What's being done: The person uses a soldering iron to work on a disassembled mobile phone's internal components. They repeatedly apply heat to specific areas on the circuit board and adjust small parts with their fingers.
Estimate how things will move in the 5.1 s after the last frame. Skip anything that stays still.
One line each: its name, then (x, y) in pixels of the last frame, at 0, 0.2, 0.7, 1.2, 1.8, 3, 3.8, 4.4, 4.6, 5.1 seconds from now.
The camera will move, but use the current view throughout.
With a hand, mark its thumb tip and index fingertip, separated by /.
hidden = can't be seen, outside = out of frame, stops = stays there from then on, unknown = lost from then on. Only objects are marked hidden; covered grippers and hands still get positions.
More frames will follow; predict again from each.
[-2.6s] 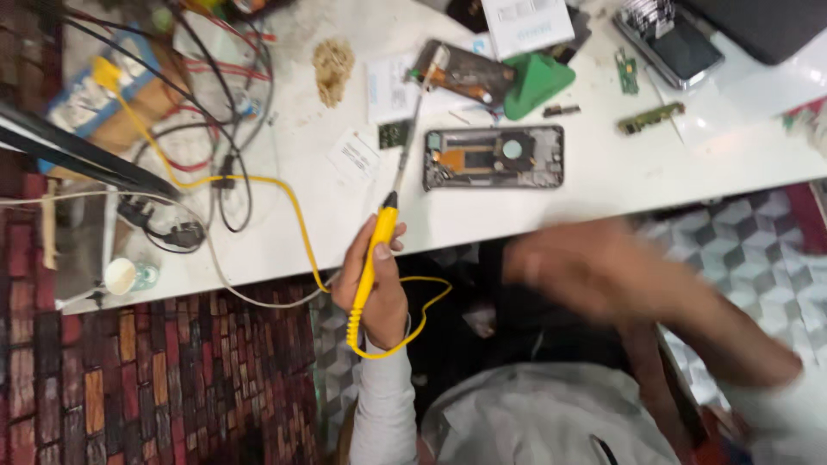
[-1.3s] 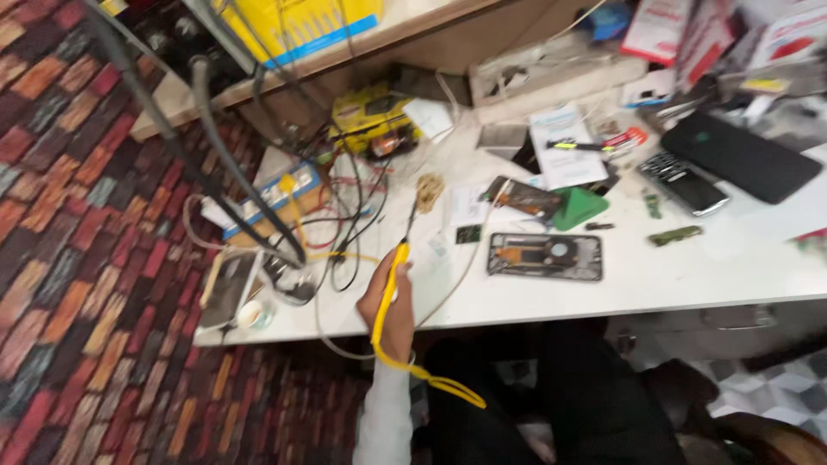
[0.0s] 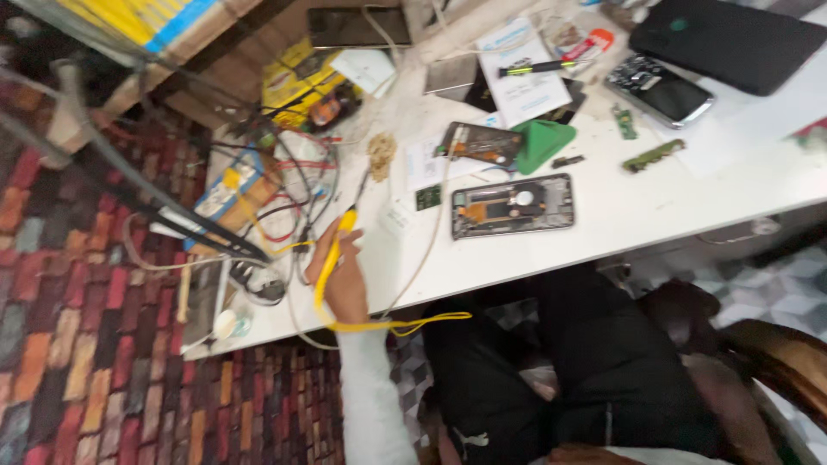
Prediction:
yellow-handled soldering iron: (346, 225) (371, 280) (464, 336) (473, 332) (480, 323) stops
left hand: (342, 231)/(336, 214) (366, 301)/(363, 282) (462, 357)/(450, 334) (473, 353)/(461, 329) (477, 344)/(468, 323) stops
right hand: outside/(533, 452) (544, 438)/(539, 421) (542, 228)/(544, 173) (531, 225)/(529, 183) (530, 227)/(529, 186) stops

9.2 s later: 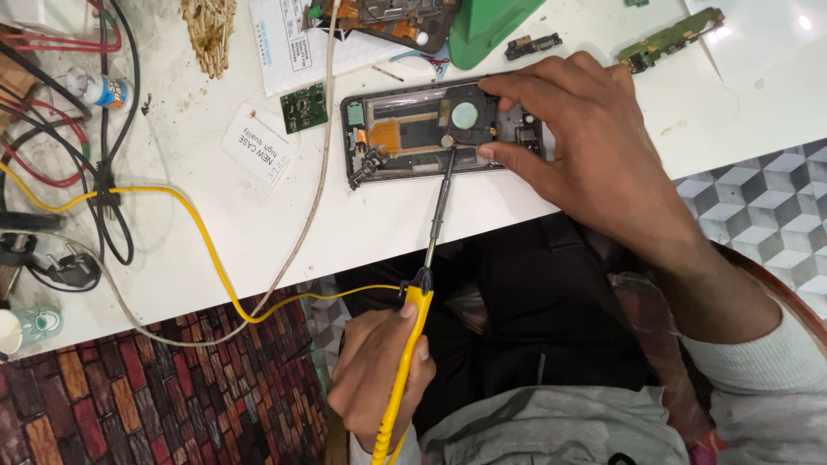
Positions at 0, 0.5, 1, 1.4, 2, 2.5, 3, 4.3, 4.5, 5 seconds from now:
yellow-handled soldering iron: (419, 300) (420, 301) (419, 302) (420, 303) (423, 298) (421, 289) (416, 281) (416, 277) (416, 277) (405, 270)
left hand: (421, 325)/(405, 303) (419, 326)/(408, 307) (420, 327)/(408, 309) (421, 327)/(409, 307) (420, 326)/(408, 302) (412, 322)/(400, 286) (396, 303)/(385, 264) (402, 313)/(397, 273) (401, 311)/(390, 267) (394, 294)/(375, 256)

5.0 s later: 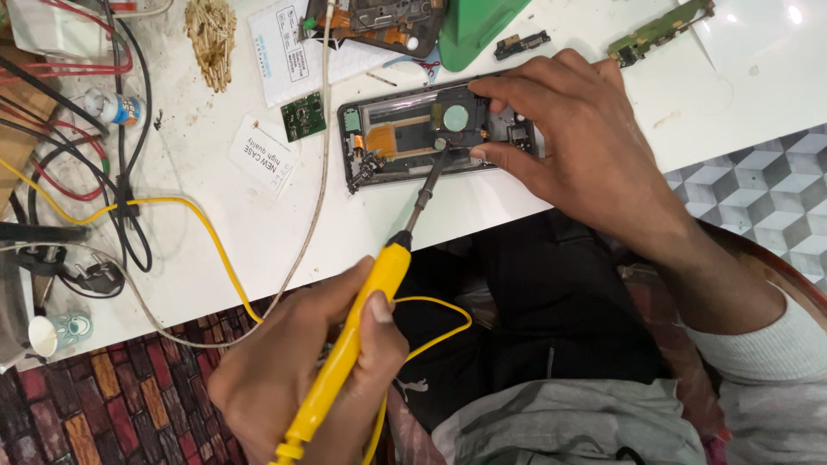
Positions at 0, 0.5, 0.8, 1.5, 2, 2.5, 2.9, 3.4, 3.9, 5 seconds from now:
yellow-handled soldering iron: (388, 271) (382, 299) (381, 293) (381, 288) (387, 293) (385, 291) (387, 293) (391, 292) (398, 295) (323, 331)
left hand: (378, 294)/(358, 259) (370, 337)/(354, 302) (366, 330)/(349, 292) (364, 314)/(354, 282) (367, 320)/(357, 289) (364, 320)/(352, 288) (369, 325)/(357, 288) (373, 316)/(360, 287) (386, 326)/(372, 293) (310, 358)/(305, 316)

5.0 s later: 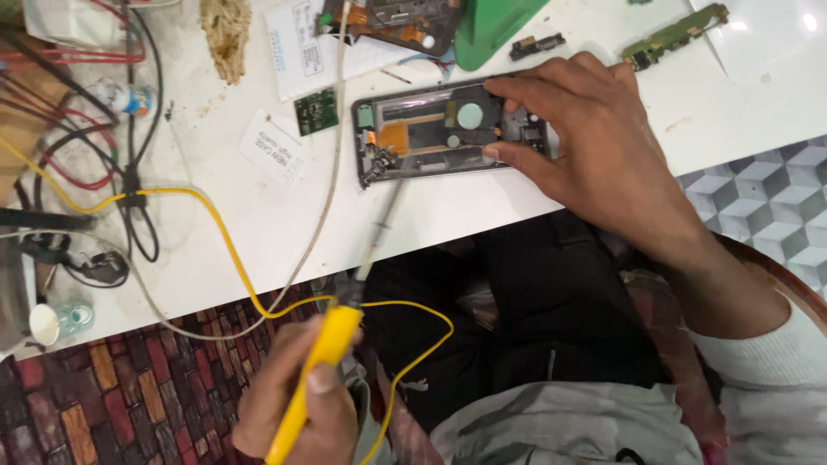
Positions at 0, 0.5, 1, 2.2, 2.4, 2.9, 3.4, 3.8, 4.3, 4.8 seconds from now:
yellow-handled soldering iron: (340, 323) (214, 170) (199, 130) (288, 242) (352, 265) (416, 281) (417, 274) (414, 273) (423, 228) (404, 262)
left hand: (327, 349)/(322, 308) (223, 196)/(191, 164) (201, 144)/(185, 120) (308, 269)/(269, 245) (372, 292)/(337, 270) (418, 297)/(395, 280) (418, 291)/(396, 273) (413, 291)/(394, 273) (423, 248)/(404, 222) (414, 279)/(387, 259)
right hand: (495, 156)/(495, 85) (505, 146)/(510, 74) (502, 140)/(508, 71) (502, 141)/(499, 68) (503, 143)/(494, 71) (498, 146)/(491, 71) (495, 144)/(488, 69) (498, 145)/(491, 73) (505, 123)/(505, 44) (500, 132)/(497, 55)

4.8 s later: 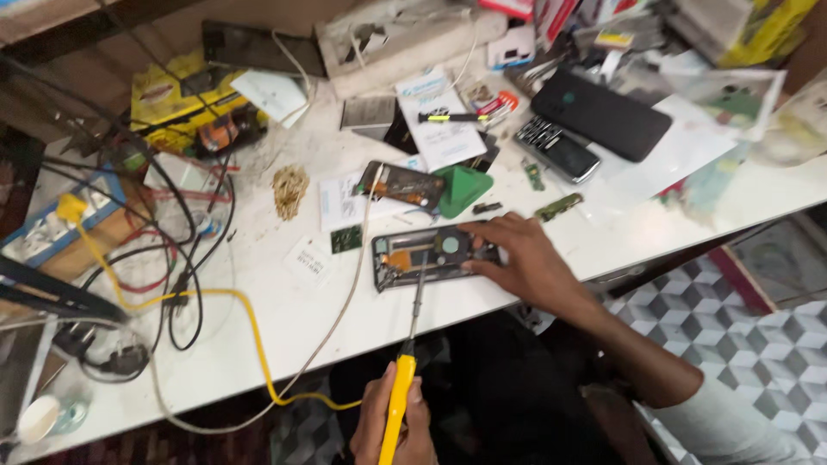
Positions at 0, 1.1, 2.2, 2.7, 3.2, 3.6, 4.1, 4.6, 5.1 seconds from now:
yellow-handled soldering iron: (404, 368) (411, 368) (419, 369) (429, 362) (410, 372) stops
left hand: (412, 384)/(392, 365) (409, 377)/(395, 362) (417, 377)/(404, 363) (431, 372)/(415, 355) (407, 383)/(393, 369) stops

